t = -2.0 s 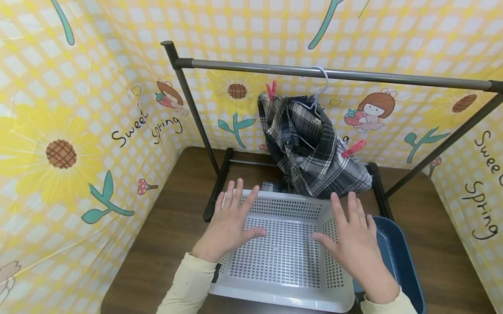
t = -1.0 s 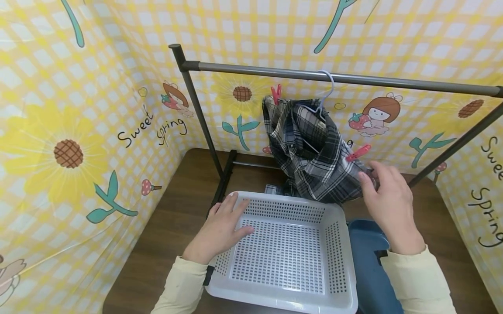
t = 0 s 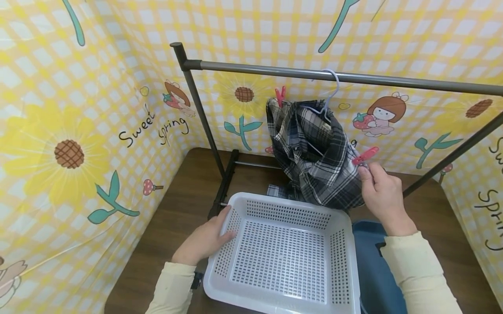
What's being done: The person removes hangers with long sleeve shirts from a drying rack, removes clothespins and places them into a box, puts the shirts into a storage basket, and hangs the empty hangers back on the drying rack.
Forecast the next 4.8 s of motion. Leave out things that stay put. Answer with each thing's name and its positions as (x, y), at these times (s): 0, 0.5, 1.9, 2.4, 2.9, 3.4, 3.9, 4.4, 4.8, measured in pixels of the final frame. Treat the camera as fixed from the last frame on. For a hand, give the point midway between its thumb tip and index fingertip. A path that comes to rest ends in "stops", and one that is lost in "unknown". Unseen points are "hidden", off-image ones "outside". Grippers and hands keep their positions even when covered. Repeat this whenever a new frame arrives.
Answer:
black and gray plaid shirt: (317, 158) (317, 156) (316, 169) (313, 174) (309, 179) (304, 190) (303, 191) (301, 195) (302, 196)
light blue wire hanger: (326, 109) (326, 105) (310, 122) (323, 118) (339, 114) (332, 130) (331, 131) (326, 140) (324, 141)
red plastic clothespin: (365, 156) (370, 151) (389, 150) (410, 154) (437, 158) (414, 171) (414, 171) (406, 177) (404, 178)
red plastic clothespin: (281, 96) (279, 91) (240, 122) (225, 125) (208, 129) (219, 142) (219, 143) (221, 151) (225, 152)
left hand: (225, 218) (223, 216) (225, 213) (225, 212) (224, 221) (226, 222) (192, 176) (194, 157) (195, 160)
right hand: (353, 172) (355, 166) (381, 166) unknown

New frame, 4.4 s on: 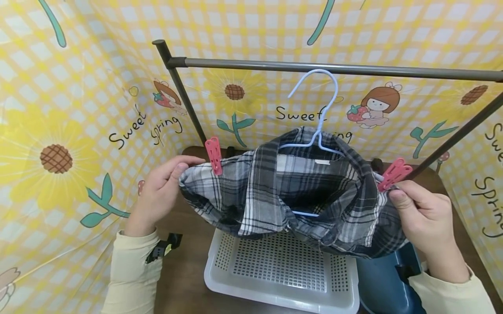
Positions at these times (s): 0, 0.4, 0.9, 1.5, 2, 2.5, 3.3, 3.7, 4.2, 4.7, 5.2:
light blue wire hanger: (317, 140) (315, 141) (307, 148) (296, 154) (297, 161) (297, 161) (292, 158) stops
red plastic clothespin: (395, 174) (392, 175) (386, 178) (370, 176) (367, 183) (373, 182) (387, 179) (398, 182) (408, 189) (412, 196) (413, 202)
red plastic clothespin: (214, 155) (218, 156) (212, 162) (205, 170) (204, 174) stops
left hand: (188, 162) (189, 165) (204, 177) (197, 183) (194, 188) stops
right hand: (379, 192) (379, 193) (374, 194) (366, 181) (359, 181) (365, 179) (381, 176) (391, 181) (400, 185) (401, 192) (400, 199)

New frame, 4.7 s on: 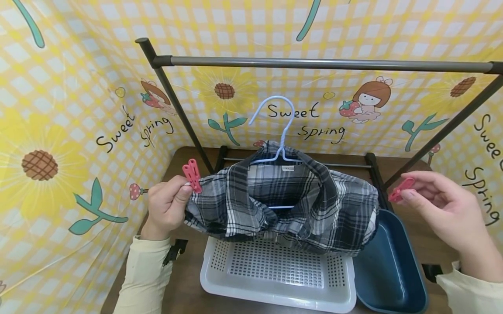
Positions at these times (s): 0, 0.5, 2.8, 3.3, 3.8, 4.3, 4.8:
red plastic clothespin: (402, 189) (404, 196) hidden hidden (373, 248) stops

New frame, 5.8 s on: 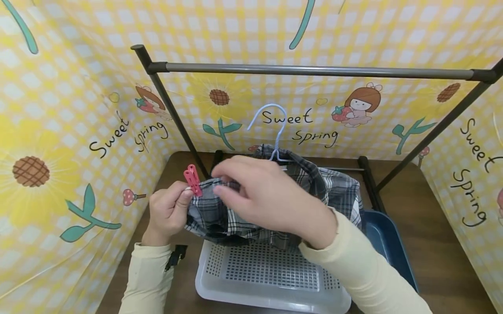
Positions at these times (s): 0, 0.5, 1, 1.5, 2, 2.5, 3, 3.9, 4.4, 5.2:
black and gray plaid shirt: (303, 186) (295, 194) (289, 194) (289, 195) (291, 195) (296, 194) (248, 218) (274, 202) stops
red plastic clothespin: (193, 180) (192, 178) (190, 178) (190, 179) (197, 178) (201, 183) (239, 178) (356, 167) (390, 175) (393, 214)
right hand: (207, 183) (183, 181) (182, 184) (183, 181) (184, 180) (183, 187) (222, 181) (336, 171) (373, 178) (378, 211)

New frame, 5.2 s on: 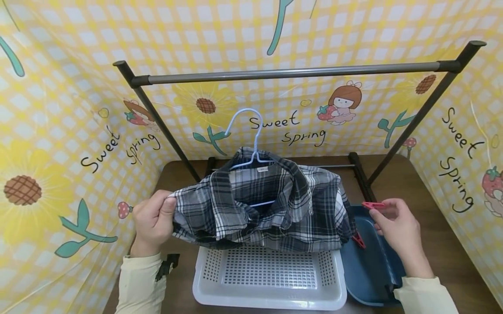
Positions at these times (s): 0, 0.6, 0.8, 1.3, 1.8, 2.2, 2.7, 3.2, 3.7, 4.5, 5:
red plastic clothespin: (374, 207) (366, 226) (363, 228) (362, 230) (362, 224) (362, 224) (362, 224) hidden hidden hidden hidden
left hand: (167, 200) (167, 200) (167, 200) (166, 201) (166, 201) (166, 201) (162, 201) (165, 201) (172, 201) (179, 205) (181, 207)
right hand: (366, 205) (356, 225) (356, 229) (354, 231) (356, 215) (343, 183) (322, 175) (320, 190) (323, 193) stops

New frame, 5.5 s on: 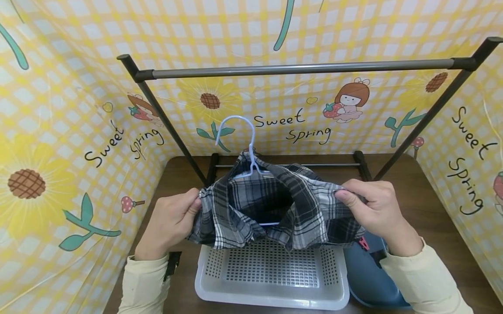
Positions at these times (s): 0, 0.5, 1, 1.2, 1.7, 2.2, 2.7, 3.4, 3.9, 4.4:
black and gray plaid shirt: (274, 208) (276, 208) (276, 208) (277, 208) (280, 208) (280, 208) (284, 206) (288, 207) (288, 205) (283, 208)
light blue wire hanger: (253, 166) (252, 167) (249, 170) (247, 172) (240, 175) (231, 175) (231, 173) (226, 194) (234, 203) (239, 190)
left hand: (189, 204) (193, 202) (198, 203) (199, 202) (207, 202) (222, 198) (217, 194) (205, 205) (201, 210) (196, 203)
right hand: (328, 196) (327, 198) (324, 199) (322, 200) (319, 204) (316, 207) (327, 202) (345, 181) (343, 172) (325, 183)

